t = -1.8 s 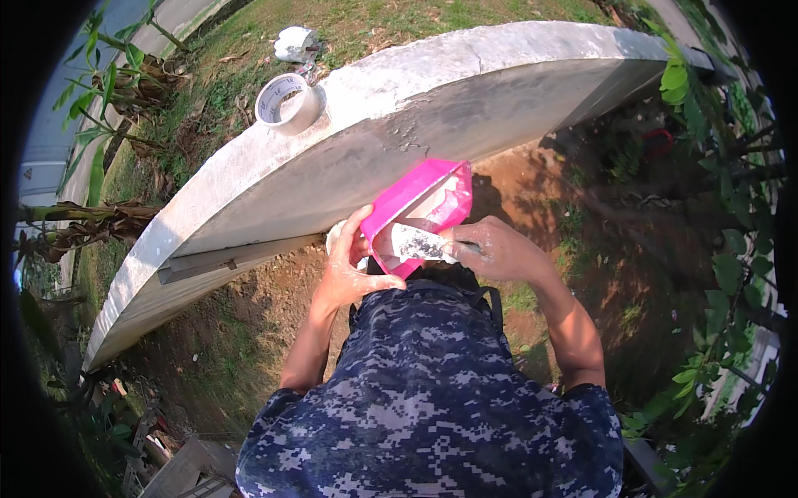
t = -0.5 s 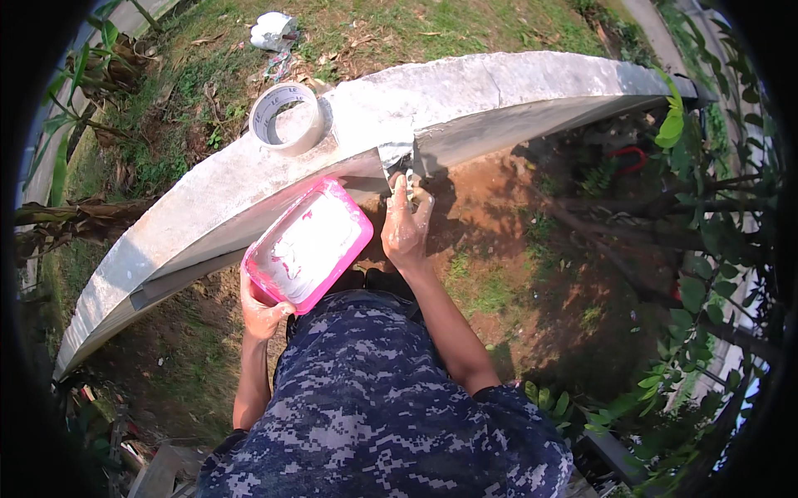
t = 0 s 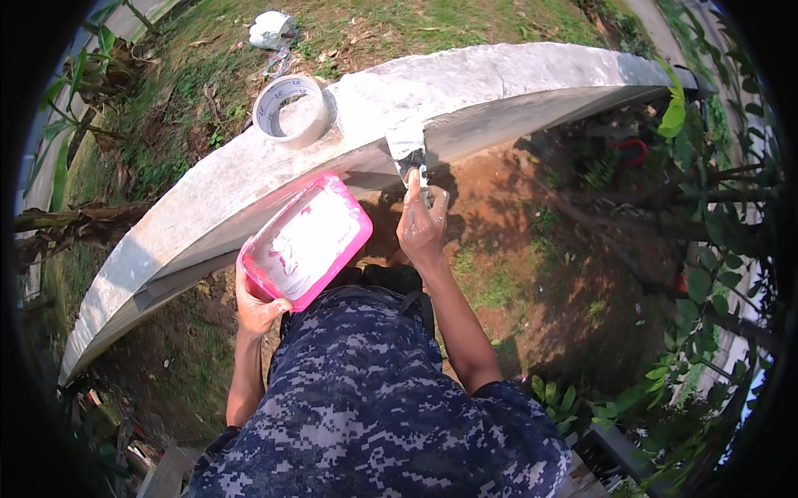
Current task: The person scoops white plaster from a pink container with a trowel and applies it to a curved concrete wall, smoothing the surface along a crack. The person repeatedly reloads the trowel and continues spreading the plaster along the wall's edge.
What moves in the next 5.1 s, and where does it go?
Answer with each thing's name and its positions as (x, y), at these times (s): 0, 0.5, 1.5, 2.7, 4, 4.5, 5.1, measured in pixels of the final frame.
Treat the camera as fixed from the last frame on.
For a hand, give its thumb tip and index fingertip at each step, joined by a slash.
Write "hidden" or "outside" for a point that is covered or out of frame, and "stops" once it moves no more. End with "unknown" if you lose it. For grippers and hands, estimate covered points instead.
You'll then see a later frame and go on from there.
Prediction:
pink plastic container of plaster: (307, 243) (313, 239) (318, 235) (304, 252) (233, 297) (223, 284) (236, 263)
metal trowel (putty knife): (411, 162) (410, 160) (427, 100) (425, 181) (366, 149) (346, 159) (327, 179)
left hand: (291, 308)/(254, 240) (298, 303)/(261, 236) (301, 299)/(267, 232) (280, 309)/(259, 246) (211, 367)/(187, 293) (191, 358)/(192, 289) (193, 335)/(203, 270)
right hand: (412, 204)/(415, 173) (409, 204)/(411, 169) (450, 147)/(442, 110) (396, 211)/(429, 182) (328, 185)/(359, 157) (311, 194)/(343, 165) (299, 209)/(333, 184)

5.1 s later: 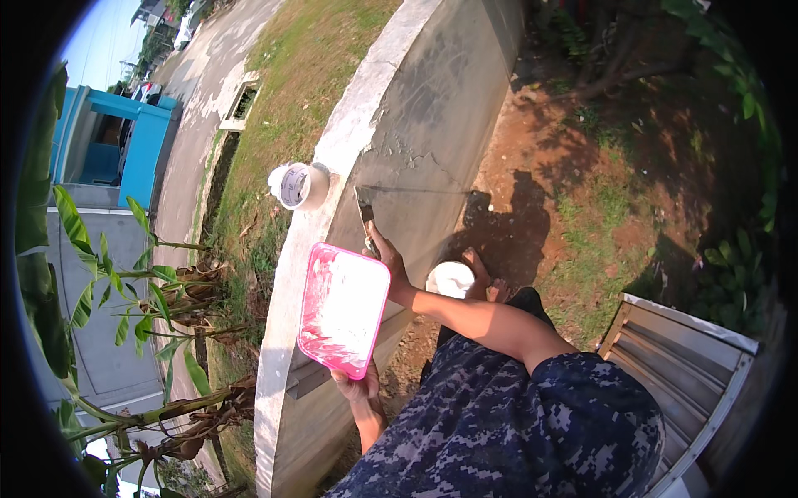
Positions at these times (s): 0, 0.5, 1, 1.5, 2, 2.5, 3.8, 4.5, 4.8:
pink plastic container of plaster: (343, 309) (345, 297) (345, 279) (345, 260) (370, 207) (412, 196) (452, 241) (452, 246) (451, 236)
metal trowel (putty knife): (367, 213) (363, 207) (363, 200) (380, 192) (409, 179) (439, 206) (400, 106) (411, 107) (375, 109)
right hand: (365, 246)/(373, 213) (357, 249)/(371, 213) (350, 279)/(356, 240) (384, 277)/(376, 244) (441, 169)/(433, 158) (454, 190)/(454, 186) (424, 73)/(403, 97) (443, 84)/(419, 104) (403, 91)/(376, 103)

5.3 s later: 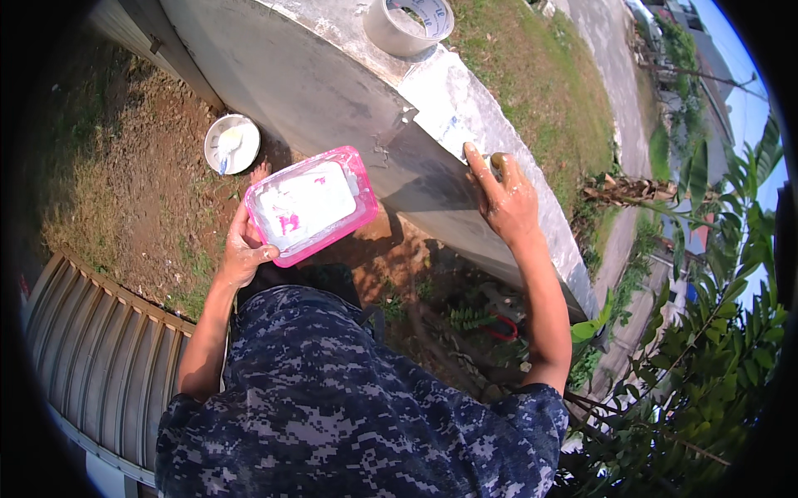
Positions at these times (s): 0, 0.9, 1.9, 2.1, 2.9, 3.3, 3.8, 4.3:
pink plastic container of plaster: (311, 205) (291, 205) (298, 204) (299, 203) (293, 200) (289, 196) (291, 198) (279, 187)
metal trowel (putty knife): (456, 139) (460, 139) (450, 171) (465, 191) (438, 155) (470, 193) (460, 162) (422, 162)
left hand: (277, 252)/(263, 185) (257, 254)/(245, 196) (263, 249)/(252, 189) (264, 246)/(253, 187) (257, 244)/(249, 186) (254, 242)/(245, 184) (254, 246)/(245, 188) (236, 225)/(234, 169)
right hand: (475, 177)/(466, 148) (482, 179)/(472, 152) (472, 218)/(463, 185) (479, 229)/(475, 201) (464, 207)/(455, 173) (478, 228)/(488, 202) (454, 210)/(471, 175) (384, 202)/(426, 174)

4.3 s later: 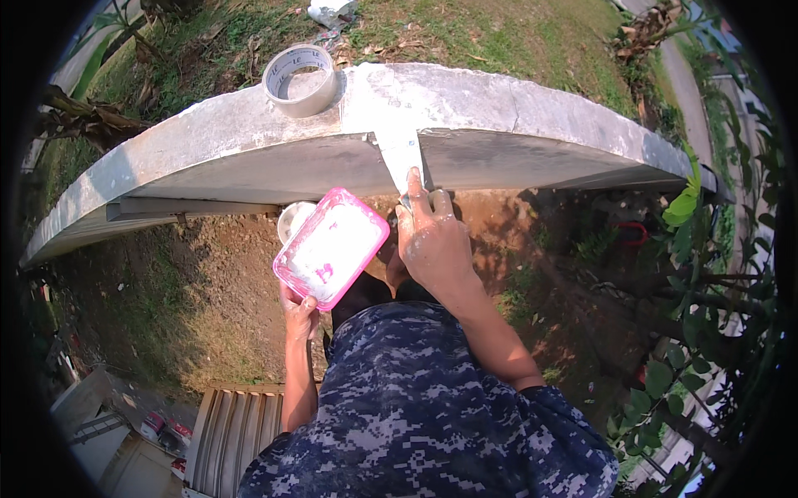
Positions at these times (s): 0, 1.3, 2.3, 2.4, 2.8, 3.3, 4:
pink plastic container of plaster: (332, 249) (308, 226) (311, 224) (312, 225) (270, 228) (229, 234) (220, 252)
metal trowel (putty knife): (407, 162) (406, 168) (406, 168) (411, 173) (409, 186) (364, 151) (347, 160)
left hand: (313, 297)/(294, 257) (260, 260)/(273, 211) (262, 256)/(277, 208) (262, 256)/(277, 207) (219, 259)/(234, 216) (186, 265)/(199, 222) (181, 285)/(192, 238)
right hand: (401, 214)/(416, 168) (401, 222)/(417, 182) (395, 224)/(415, 190) (399, 230)/(421, 194) (386, 207)/(418, 194) (324, 154)/(380, 151) (301, 164)/(353, 161)

